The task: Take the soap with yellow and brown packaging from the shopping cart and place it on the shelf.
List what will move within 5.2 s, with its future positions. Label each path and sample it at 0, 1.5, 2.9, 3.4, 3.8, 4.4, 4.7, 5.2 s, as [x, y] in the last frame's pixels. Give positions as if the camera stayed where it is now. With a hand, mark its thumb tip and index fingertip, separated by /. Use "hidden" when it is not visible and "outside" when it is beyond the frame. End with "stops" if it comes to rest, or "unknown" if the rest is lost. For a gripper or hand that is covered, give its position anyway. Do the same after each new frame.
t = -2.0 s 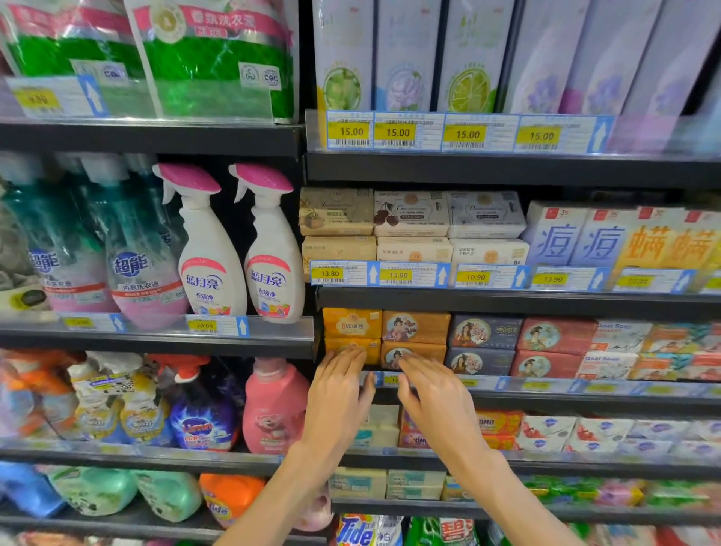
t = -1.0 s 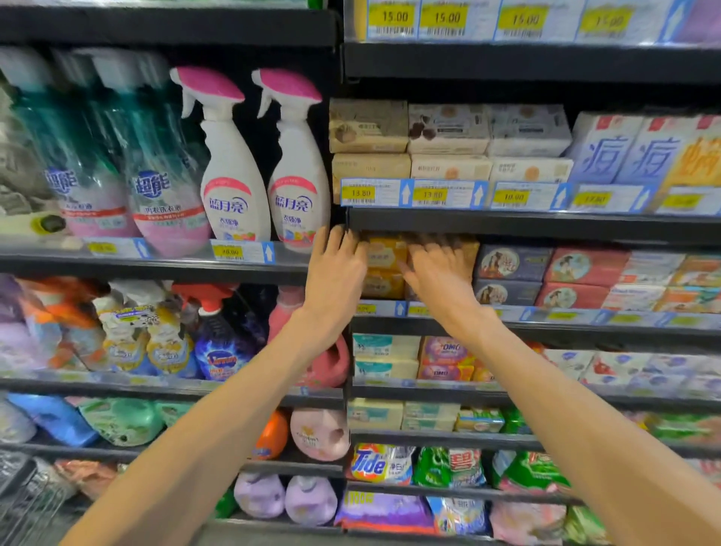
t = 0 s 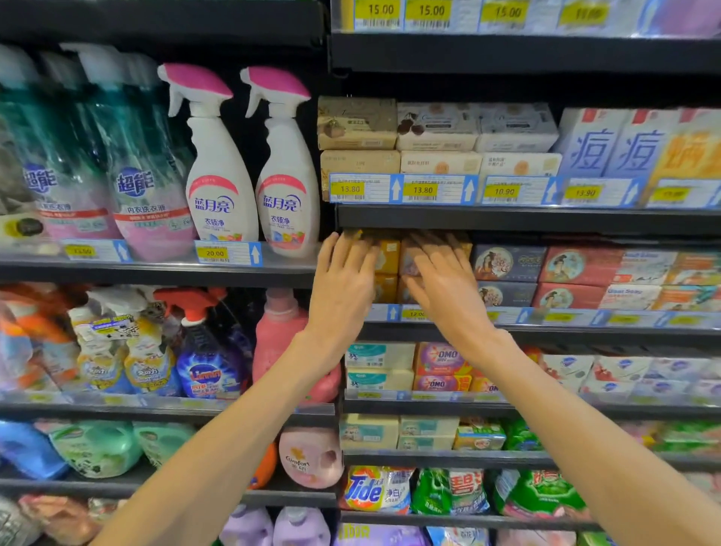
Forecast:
left hand: [365, 271]/[371, 248] [441, 283]/[443, 258] [495, 276]/[495, 253] [487, 257]/[478, 234] [486, 257]/[473, 237] [482, 258]/[471, 238] [483, 259]/[472, 239] [592, 322]/[587, 292]
right hand: [410, 275]/[414, 249] [488, 280]/[492, 254] [569, 283]/[562, 265] [542, 258]/[543, 238] [539, 256]/[538, 241] [541, 256]/[539, 240] [542, 257]/[539, 240] [610, 309]/[604, 285]

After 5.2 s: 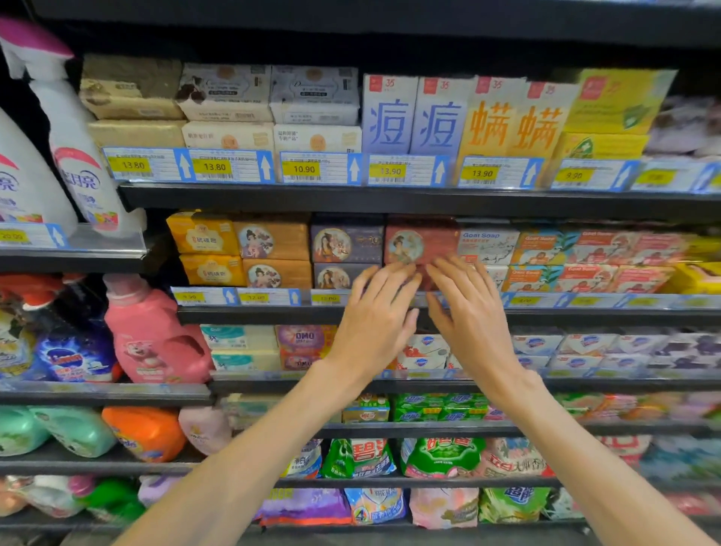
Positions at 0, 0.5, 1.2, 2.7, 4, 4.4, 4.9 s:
left hand: [412, 305]/[414, 275] [409, 307]/[411, 277] [395, 282]/[405, 257] [390, 240]/[384, 224] [509, 301]/[500, 256] [507, 304]/[496, 258] [473, 263]/[472, 233]
right hand: [435, 291]/[434, 267] [441, 293]/[442, 266] [449, 275]/[446, 254] [449, 241]/[451, 221] [556, 312]/[543, 290] [560, 310]/[546, 290] [539, 259]/[533, 241]

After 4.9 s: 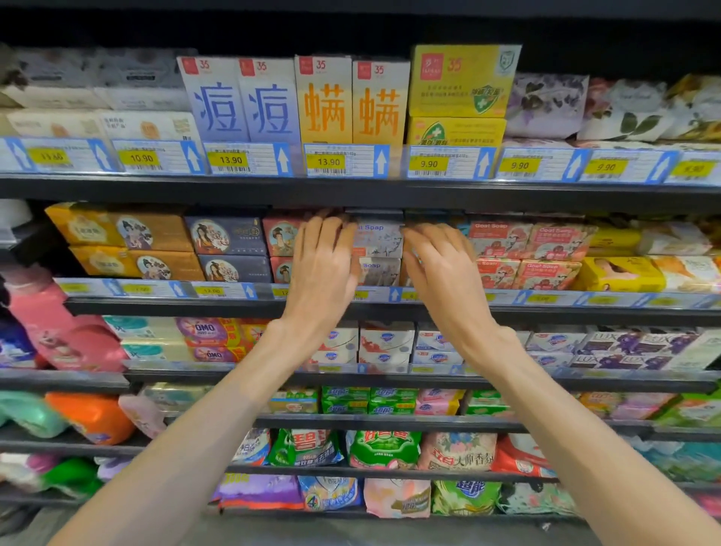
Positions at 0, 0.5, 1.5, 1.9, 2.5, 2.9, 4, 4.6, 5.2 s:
left hand: [349, 257]/[348, 225] [346, 236]/[345, 214] [335, 247]/[338, 229] [342, 240]/[341, 227] [459, 293]/[459, 259] [463, 294]/[452, 253] [407, 234]/[403, 228] [404, 233]/[398, 232] [411, 235]/[407, 220]
right hand: [415, 253]/[412, 233] [401, 235]/[408, 233] [401, 235]/[405, 224] [401, 234]/[404, 221] [483, 292]/[479, 273] [500, 301]/[495, 283] [462, 238]/[465, 224] [464, 232]/[461, 219] [469, 234]/[470, 217]

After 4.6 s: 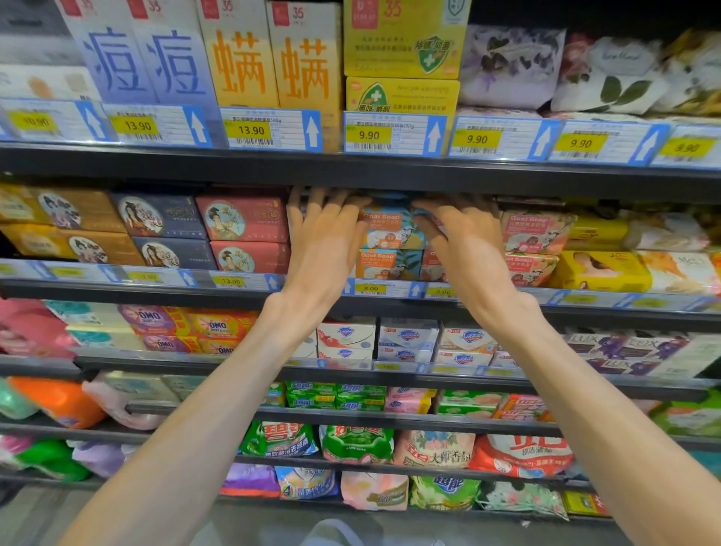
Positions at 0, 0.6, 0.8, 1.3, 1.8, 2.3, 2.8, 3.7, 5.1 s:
left hand: [356, 218]/[352, 217] [361, 220]/[359, 203] [408, 255]/[416, 231] [479, 285]/[488, 244] [477, 279]/[484, 253] [424, 233]/[428, 223] [422, 228]/[426, 205] [527, 280]/[539, 254] [497, 229]/[487, 227]
right hand: [422, 218]/[422, 204] [427, 221]/[431, 202] [460, 247]/[461, 226] [534, 277]/[531, 254] [535, 277]/[527, 255] [498, 228]/[498, 209] [496, 220]/[486, 203] [577, 265]/[568, 244] [569, 230]/[573, 229]

